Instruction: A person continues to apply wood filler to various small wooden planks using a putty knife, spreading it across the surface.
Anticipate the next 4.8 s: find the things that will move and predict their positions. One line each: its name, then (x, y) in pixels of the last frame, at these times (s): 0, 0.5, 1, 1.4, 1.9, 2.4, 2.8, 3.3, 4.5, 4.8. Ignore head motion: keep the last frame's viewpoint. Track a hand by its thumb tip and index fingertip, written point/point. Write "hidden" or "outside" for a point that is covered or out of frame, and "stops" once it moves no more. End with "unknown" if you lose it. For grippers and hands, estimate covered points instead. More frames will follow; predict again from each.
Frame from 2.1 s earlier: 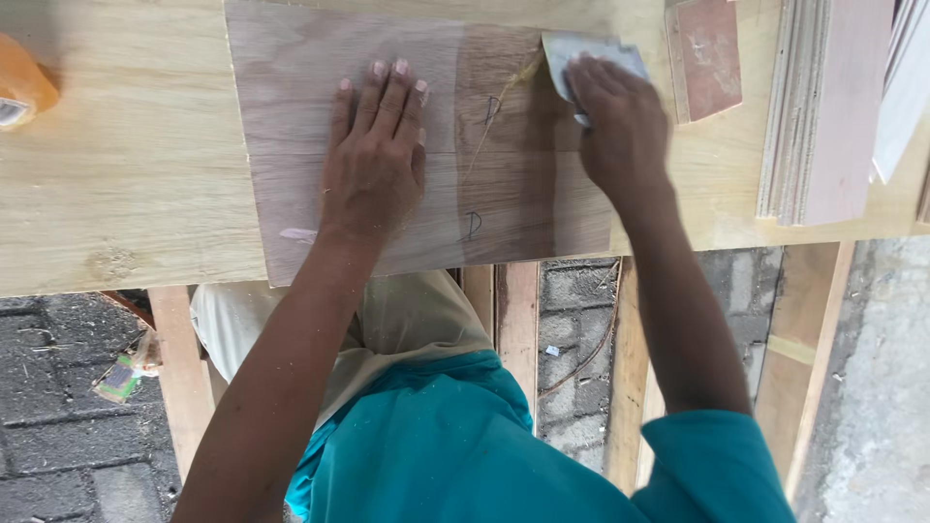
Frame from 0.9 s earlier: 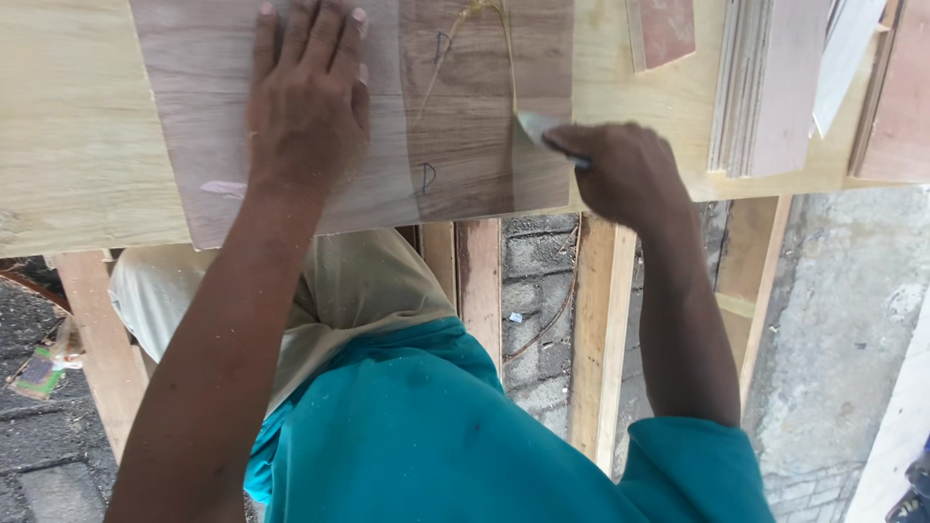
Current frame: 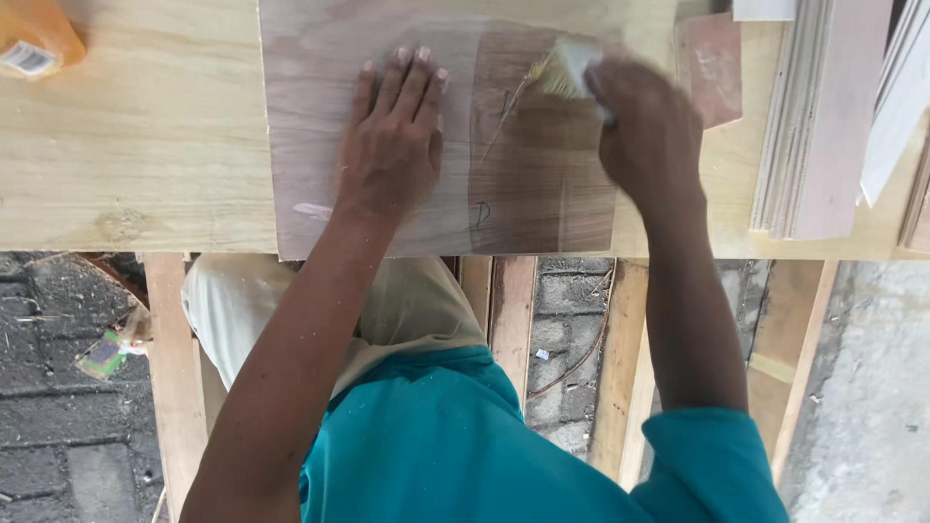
flat metal putty scraper: (580, 70) (603, 64) (644, 93) (603, 92) (584, 117) (610, 60) (588, 142) (606, 253) (545, 205) (536, 308)
right hand: (640, 110)/(598, 102) (611, 104)/(582, 69) (635, 131)/(624, 92) (611, 129)/(587, 97) (618, 137)/(581, 111) (638, 82)/(607, 51) (630, 171)/(582, 141) (632, 286)/(611, 253) (574, 227)/(535, 206) (592, 348)/(529, 301)

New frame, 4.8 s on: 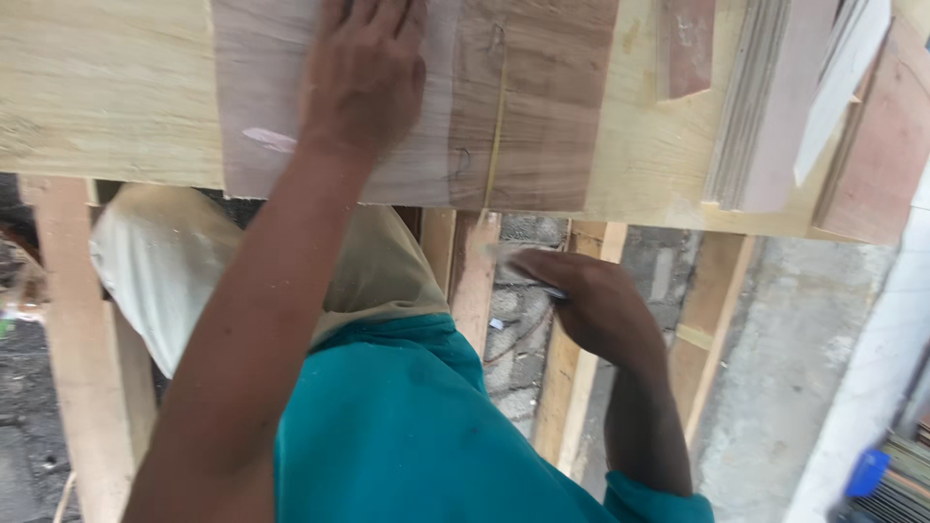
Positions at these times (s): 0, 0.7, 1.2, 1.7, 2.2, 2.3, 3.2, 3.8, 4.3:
flat metal putty scraper: (520, 264) outside outside (486, 179) (518, 121) (502, 74) outside outside (415, 131)
left hand: (416, 54)/outside (420, 50)/outside (423, 50)/outside (423, 49)/outside (346, 66)/(353, 9) (311, 68)/(317, 8) (301, 71)/(306, 15) stops
right hand: (575, 305)/(513, 257) (545, 23)/(523, 8) (543, 31)/outside (516, 215)/(480, 174) (573, 185)/(523, 121) (554, 133)/(508, 72) (487, 18)/(451, 16) (511, 32)/outside (414, 187)/(388, 138)

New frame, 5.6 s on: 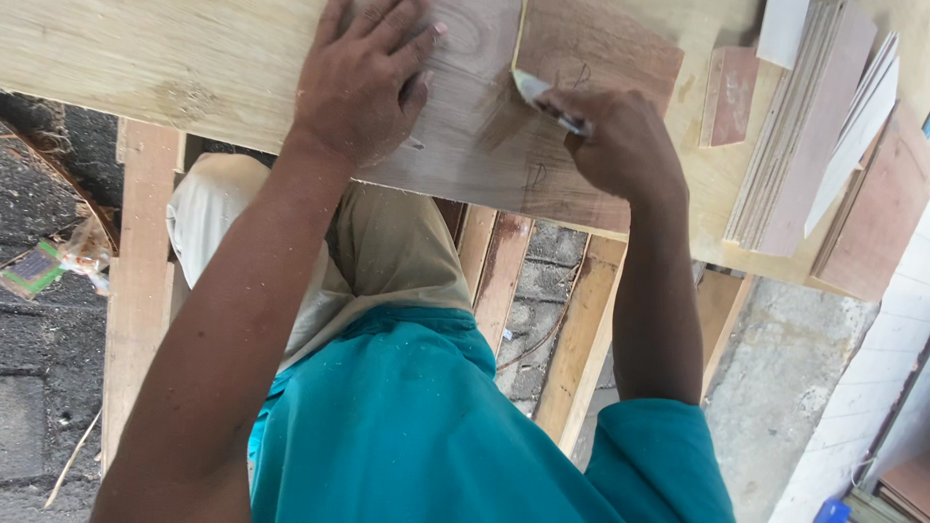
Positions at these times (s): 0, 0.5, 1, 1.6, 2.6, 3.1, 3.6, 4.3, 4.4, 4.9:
flat metal putty scraper: (541, 96) (514, 256) (528, 6) (511, 6) (472, 256) (508, 46) outside (489, 17) (457, 46) outside
left hand: (430, 76)/(441, 35) (427, 75)/(440, 34) (425, 77)/(442, 28) (426, 76)/(439, 32) (414, 83)/(432, 38) (390, 112)/(401, 49) (389, 114)/(399, 53) (390, 154)/(383, 73) (387, 170)/(373, 82) (373, 181)/(360, 97)
right hand: (584, 131)/(537, 91) (554, 284)/(503, 250) (524, 61)/outside (538, 27)/(514, 6) (539, 317)/(470, 263) (506, 117)/(492, 63) outside (475, 76)/(473, 19) (464, 109)/(457, 57) outside/(472, 15)

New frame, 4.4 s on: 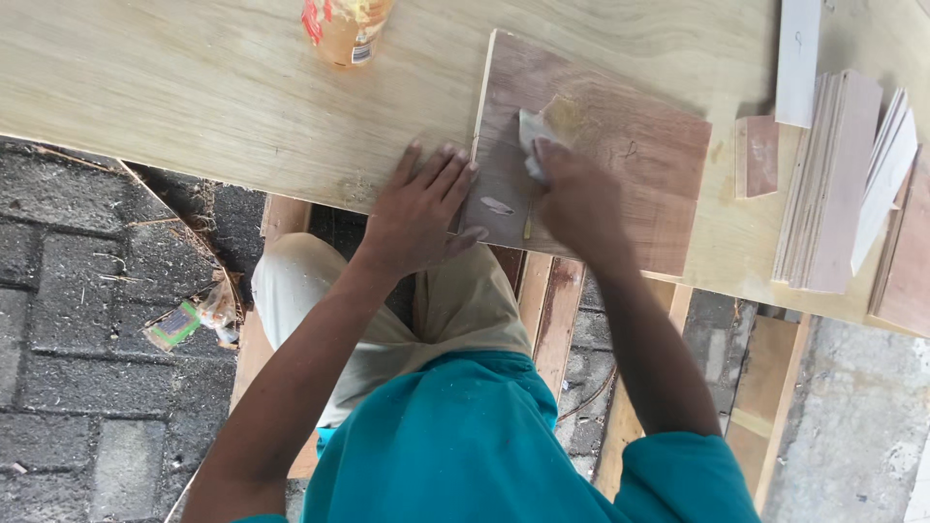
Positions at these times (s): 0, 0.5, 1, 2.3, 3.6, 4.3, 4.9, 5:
flat metal putty scraper: (538, 138) (551, 102) (575, 103) (543, 114) (506, 179) (603, 172) (609, 84) (586, 73)
left hand: (484, 233)/(474, 168) (472, 242)/(465, 179) (466, 241)/(456, 185) (467, 241)/(453, 184) (466, 240)/(454, 183) (470, 247)/(445, 188) (463, 242)/(446, 192) (462, 237)/(443, 192)
right hand: (545, 182)/(537, 145) (540, 70)/(554, 118) (579, 116)/(571, 73) (576, 132)/(545, 98) (555, 202)/(510, 178) (624, 195)/(601, 159) (613, 116)/(601, 108) (591, 109)/(594, 116)

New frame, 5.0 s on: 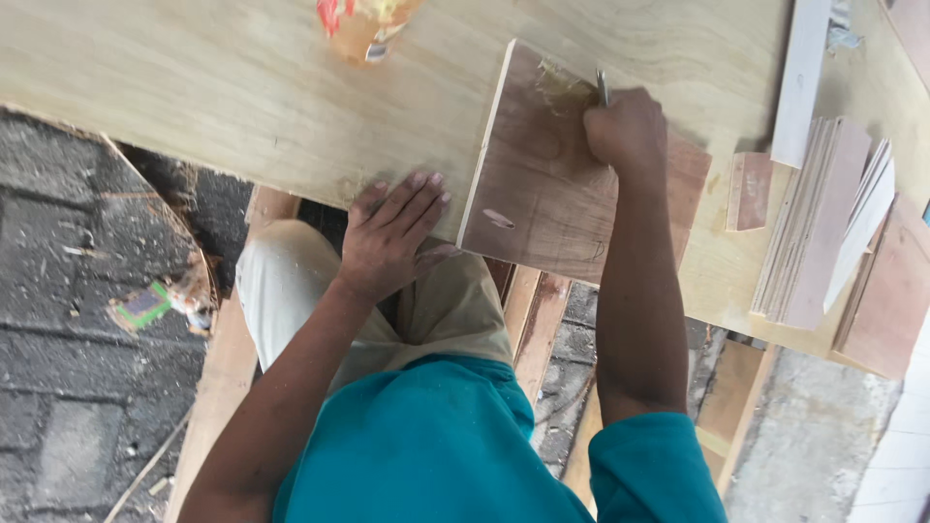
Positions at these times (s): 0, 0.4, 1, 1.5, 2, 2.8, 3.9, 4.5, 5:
flat metal putty scraper: (602, 90) (521, 77) (581, 138) (518, 143) (490, 223) (482, 295) (564, 135) (616, 288) (624, 238)
right hand: (602, 127)/(606, 135) (526, 85)/(560, 74) (599, 154)/(589, 117) (522, 167)/(525, 162) (468, 266)/(481, 222) (520, 308)/(471, 284) (578, 161)/(564, 137) (616, 297)/(603, 290) (635, 251)/(627, 252)

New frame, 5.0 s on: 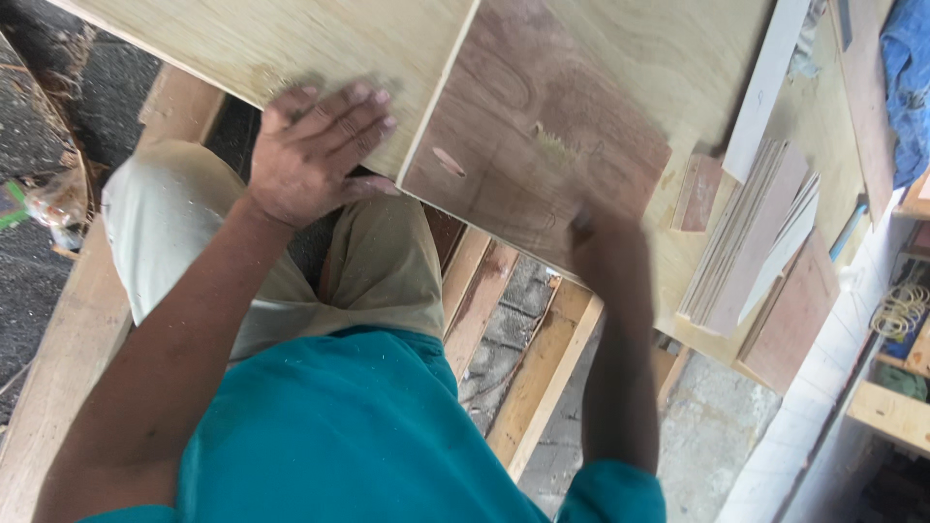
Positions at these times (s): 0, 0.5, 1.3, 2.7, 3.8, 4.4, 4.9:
flat metal putty scraper: (578, 211) (528, 186) (565, 198) (617, 206) (672, 270) (678, 211) (611, 269)
left hand: (402, 186)/(393, 121) (401, 184)/(395, 114) (410, 184)/(394, 115) (398, 183)/(391, 117) (394, 187)/(384, 111) (390, 182)/(378, 111) (373, 170)/(371, 113)
right hand: (586, 226)/(578, 227) (562, 227)/(531, 183) (552, 231)/(560, 198) (598, 233)/(608, 209) (674, 291)/(670, 295) (680, 237)/(663, 202) (635, 298)/(613, 266)

